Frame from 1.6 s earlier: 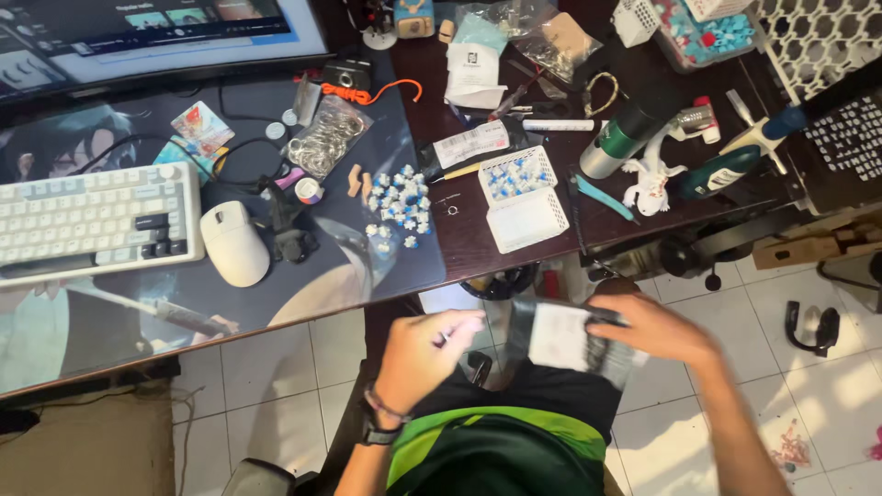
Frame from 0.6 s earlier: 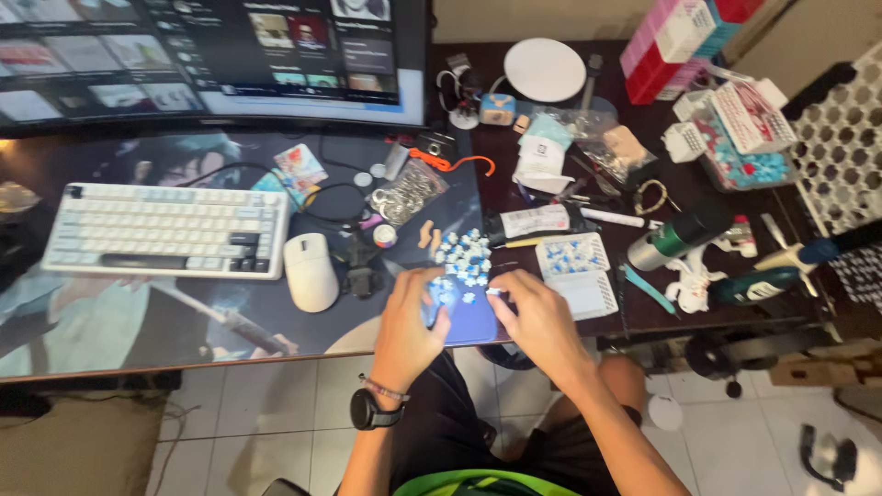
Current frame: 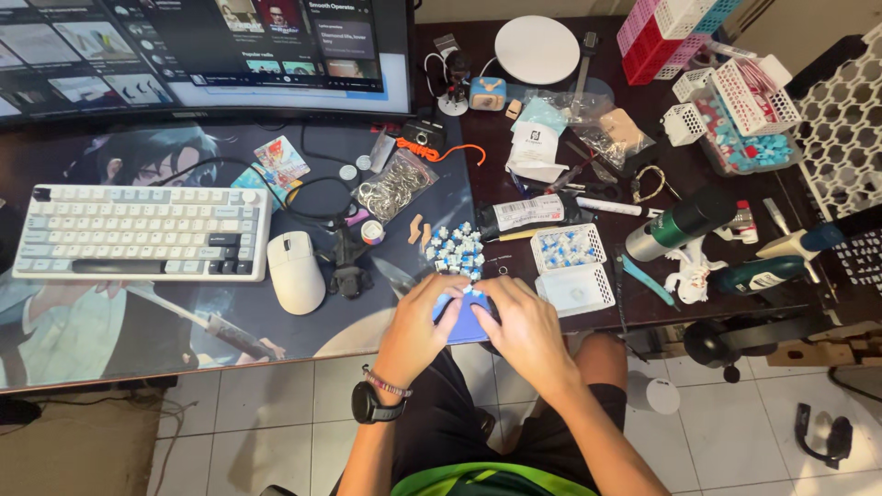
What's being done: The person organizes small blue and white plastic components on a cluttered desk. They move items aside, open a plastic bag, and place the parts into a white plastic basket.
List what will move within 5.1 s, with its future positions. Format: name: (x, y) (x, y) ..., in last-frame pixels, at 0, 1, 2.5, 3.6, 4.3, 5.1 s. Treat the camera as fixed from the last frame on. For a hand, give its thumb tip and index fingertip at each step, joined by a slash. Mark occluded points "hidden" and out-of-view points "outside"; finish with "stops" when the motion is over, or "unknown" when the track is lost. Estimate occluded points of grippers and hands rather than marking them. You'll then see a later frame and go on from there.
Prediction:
white plastic basket: (575, 289) (575, 289) (571, 289) (548, 293) (524, 298) (524, 298)
left hand: (460, 305)/(464, 284) (446, 291)/(439, 273) (472, 289)/(469, 272) (462, 282)/(462, 269) (451, 277)/(448, 255) (447, 285)/(450, 265)
right hand: (474, 306)/(480, 289) (504, 298)/(511, 286) (557, 307)/(561, 285) (572, 313)/(580, 298) (542, 318)/(545, 307) (528, 290)/(526, 273)

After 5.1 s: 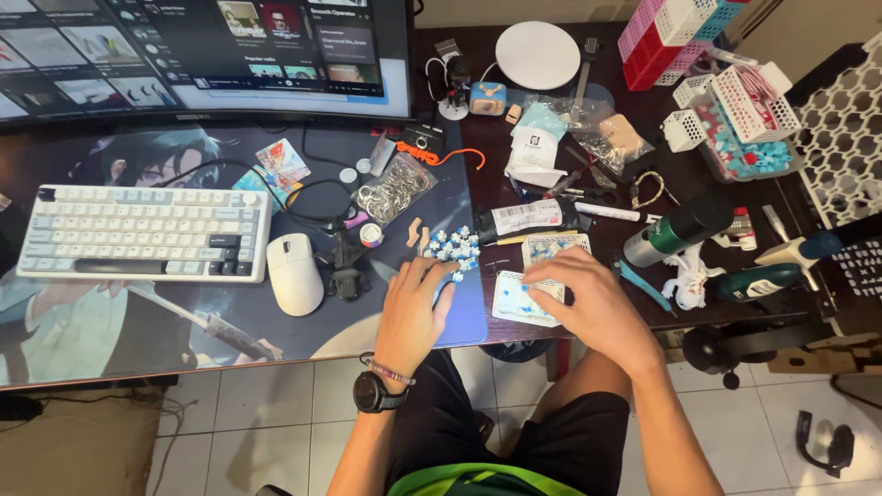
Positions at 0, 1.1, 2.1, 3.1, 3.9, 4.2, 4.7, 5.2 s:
left hand: (450, 290)/(454, 270) (461, 276)/(460, 261) (468, 286)/(465, 273) (427, 287)/(424, 267) (447, 269)/(440, 254) (433, 264)/(427, 250) (515, 304)/(508, 291) (440, 267)/(431, 252)
right hand: (531, 295)/(529, 278) (494, 261)/(496, 248) (483, 248)/(482, 231) (444, 283)/(448, 269) (505, 266)/(503, 253) (464, 252)/(468, 239) (537, 267)/(527, 253) (452, 260)/(452, 243)

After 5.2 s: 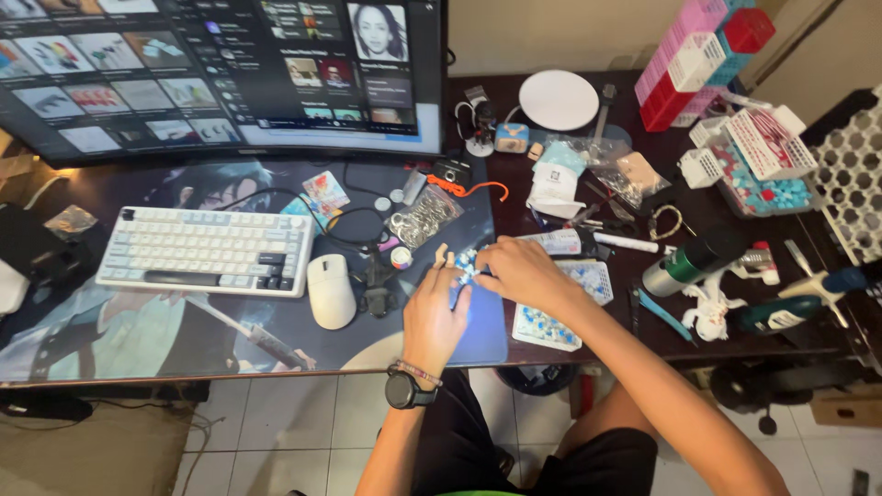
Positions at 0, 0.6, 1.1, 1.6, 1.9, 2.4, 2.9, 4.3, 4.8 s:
left hand: (467, 288)/(459, 274) (528, 319)/(525, 302) (467, 281)/(465, 263) (474, 274)/(472, 263) (524, 307)/(524, 292) (463, 275)/(465, 252) (469, 280)/(469, 265) (491, 287)/(488, 277) (484, 261)/(486, 247)
right hand: (478, 284)/(479, 268) (594, 314)/(586, 299) (503, 266)/(494, 253) (568, 316)/(556, 301) (604, 307)/(592, 292) (488, 269)/(483, 251) (499, 276)/(492, 256) (576, 320)/(561, 305) (572, 298)/(566, 287)

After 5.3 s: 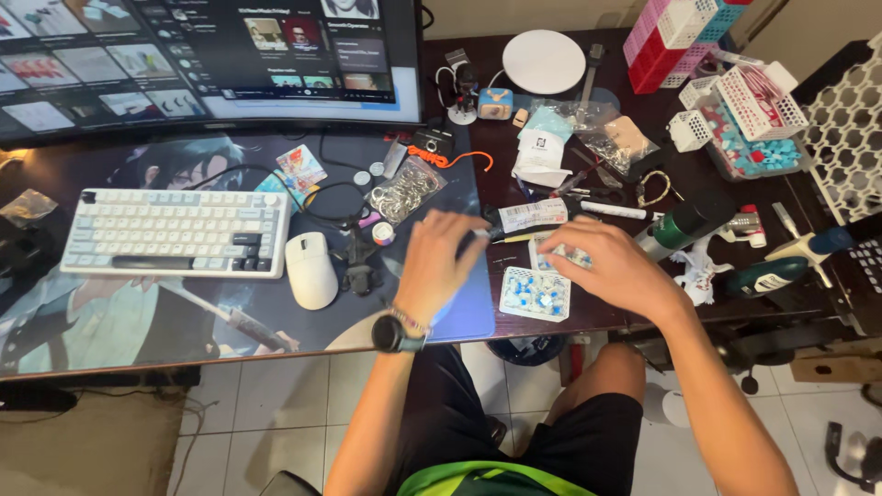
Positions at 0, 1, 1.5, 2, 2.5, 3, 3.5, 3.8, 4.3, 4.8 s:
white plastic basket: (535, 293) (535, 296) (536, 303) (530, 300) (524, 300) (588, 236) (662, 102) (661, 94) (670, 99) (667, 100)
white plastic basket: (560, 254) (586, 244) (538, 282) (532, 283) (528, 285) (611, 216) (678, 83) (676, 75) (681, 85) (677, 85)
left hand: (484, 243)/(484, 231) (514, 327)/(506, 259) (517, 327)/(507, 263) (517, 321)/(506, 266) (520, 322)/(508, 268) (526, 297)/(513, 246) (548, 305)/(539, 274) (542, 306)/(533, 277) (538, 305)/(533, 275) (530, 311)/(524, 284)
right hand: (547, 262)/(545, 250) (592, 271)/(591, 221) (562, 314)/(547, 261) (541, 318)/(526, 266) (539, 317)/(529, 273) (614, 260)/(586, 186) (673, 124)/(659, 73) (673, 116)/(655, 72) (675, 126)/(664, 79) (655, 123)/(635, 111)

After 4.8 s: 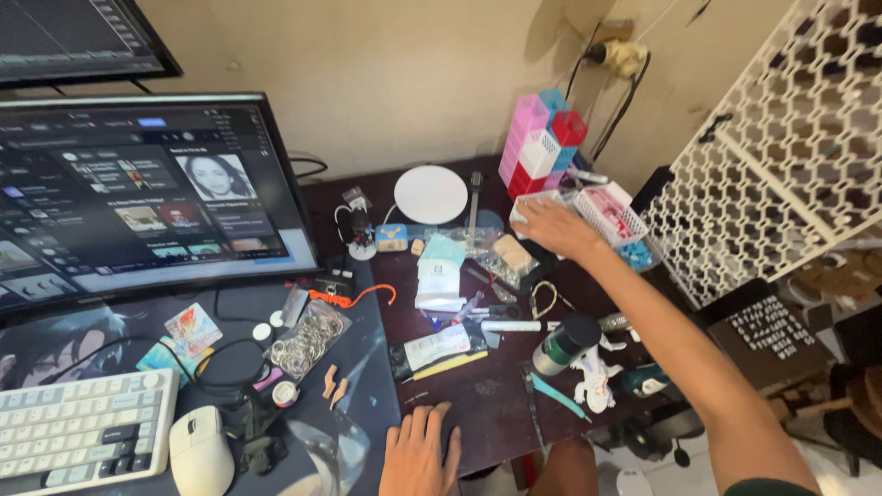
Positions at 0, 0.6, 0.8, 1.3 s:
white plastic basket: (531, 220) (535, 241) stops
left hand: (453, 438)/(443, 408) (452, 445)/(444, 420) (453, 441)/(448, 417) (442, 354)/(433, 333)
right hand: (533, 231)/(514, 222) (531, 239)/(517, 223) (486, 313)/(482, 297) (472, 387)/(461, 363)

